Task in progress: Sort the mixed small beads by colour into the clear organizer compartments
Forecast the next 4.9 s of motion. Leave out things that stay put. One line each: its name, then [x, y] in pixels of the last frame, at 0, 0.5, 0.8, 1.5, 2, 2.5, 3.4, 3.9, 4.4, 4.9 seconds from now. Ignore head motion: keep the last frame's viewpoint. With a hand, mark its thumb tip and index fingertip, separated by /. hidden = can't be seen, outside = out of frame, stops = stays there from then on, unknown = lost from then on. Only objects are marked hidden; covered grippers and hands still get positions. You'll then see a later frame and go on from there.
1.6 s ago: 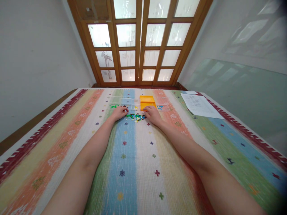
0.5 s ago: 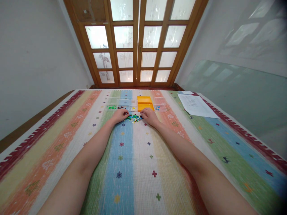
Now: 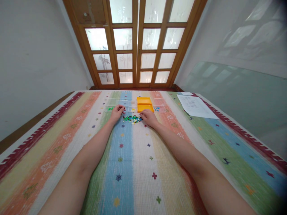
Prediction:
small dark bead: hidden hidden hidden [120, 116] [122, 109] [119, 107] hidden hidden hidden hidden
small dark bead: hidden hidden hidden hidden hidden hidden [123, 117] [122, 111] [120, 107] hidden
left hand: [124, 108]/[124, 108] [119, 107]/[119, 107] [119, 108]/[119, 107] [119, 117]/[121, 117] [120, 111]/[121, 110] [119, 109]/[119, 107] [122, 117]/[124, 116] [122, 113]/[123, 113] [119, 107]/[120, 107] [120, 109]/[123, 109]

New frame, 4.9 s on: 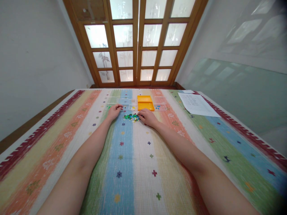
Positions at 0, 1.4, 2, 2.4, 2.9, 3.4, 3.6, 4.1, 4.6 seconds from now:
small yellow bead: hidden [138, 113] [137, 106] [136, 107] hidden hidden hidden hidden hidden
right hand: [139, 116]/[138, 117] [140, 115]/[139, 115] [139, 109]/[136, 106] [137, 112]/[135, 107] stops

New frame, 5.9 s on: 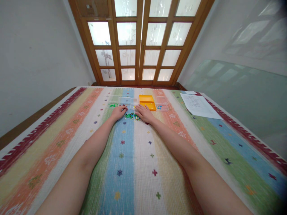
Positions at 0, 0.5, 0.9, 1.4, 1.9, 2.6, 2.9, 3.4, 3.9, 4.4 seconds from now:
small yellow bead: hidden hidden [140, 120] [140, 114] [140, 107] hidden hidden hidden hidden hidden
right hand: [136, 113]/[135, 107] [140, 112]/[139, 113] [143, 121]/[142, 121] [141, 116]/[141, 116] [142, 109]/[139, 107] [145, 109]/[143, 109] [142, 112]/[141, 113] [144, 110]/[143, 111] [142, 109]/[140, 108] [140, 110]/[137, 106]

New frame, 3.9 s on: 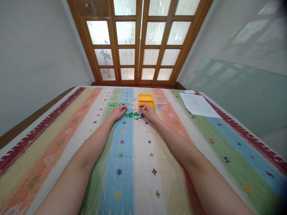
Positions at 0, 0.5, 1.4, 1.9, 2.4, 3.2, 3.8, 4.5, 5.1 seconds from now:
small yellow bead: hidden hidden hidden hidden hidden [133, 118] [138, 108] [139, 108] [136, 106]
right hand: [142, 108]/[139, 107] [139, 109]/[136, 106] [136, 119]/[134, 120] [135, 119]/[133, 119] [135, 119]/[133, 119] [134, 117]/[133, 117] [140, 109]/[138, 109] [142, 109]/[139, 109] [139, 110]/[136, 106]

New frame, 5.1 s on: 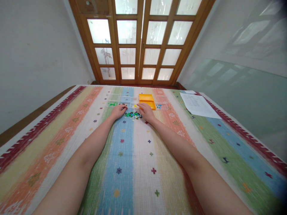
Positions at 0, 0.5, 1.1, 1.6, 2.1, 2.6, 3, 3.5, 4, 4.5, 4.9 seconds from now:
small white bead: hidden hidden hidden [134, 120] [143, 107] [149, 103] hidden hidden hidden hidden hidden
small white bead: hidden hidden hidden hidden hidden hidden hidden [140, 114] [144, 108] [149, 104] hidden
right hand: [139, 109]/[136, 105] [141, 109]/[138, 107] [136, 118]/[135, 118] [135, 120]/[134, 119] [144, 108]/[143, 107] [150, 104]/[149, 104] [152, 104]/[151, 104] [141, 114]/[141, 115] [145, 109]/[144, 109] [151, 104]/[149, 102] [150, 105]/[148, 101]

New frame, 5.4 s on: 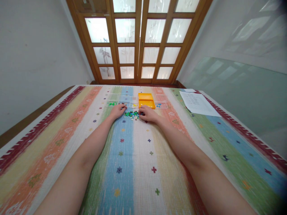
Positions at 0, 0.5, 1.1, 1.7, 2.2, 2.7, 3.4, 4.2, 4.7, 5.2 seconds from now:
small white bead: hidden [138, 115] [149, 103] hidden hidden hidden hidden hidden hidden hidden
small dark bead: hidden hidden hidden hidden [126, 113] [123, 104] hidden hidden hidden hidden
small green bead: hidden hidden hidden hidden hidden hidden [126, 114] [111, 100] hidden hidden
left hand: [125, 109]/[127, 109] [125, 108]/[128, 109] [125, 109]/[127, 109] [125, 114]/[127, 113] [126, 115]/[127, 114] [123, 106]/[123, 106] [125, 115]/[127, 115] [111, 100]/[112, 100] [109, 102]/[110, 98] [115, 103]/[118, 102]
right hand: [140, 115]/[140, 115] [140, 115]/[138, 116] [149, 103]/[148, 101] [148, 104]/[148, 100] [146, 106]/[144, 102] [145, 106]/[143, 103] [145, 107]/[142, 103] [143, 109]/[140, 107] [138, 117]/[137, 117] [138, 117]/[137, 117]

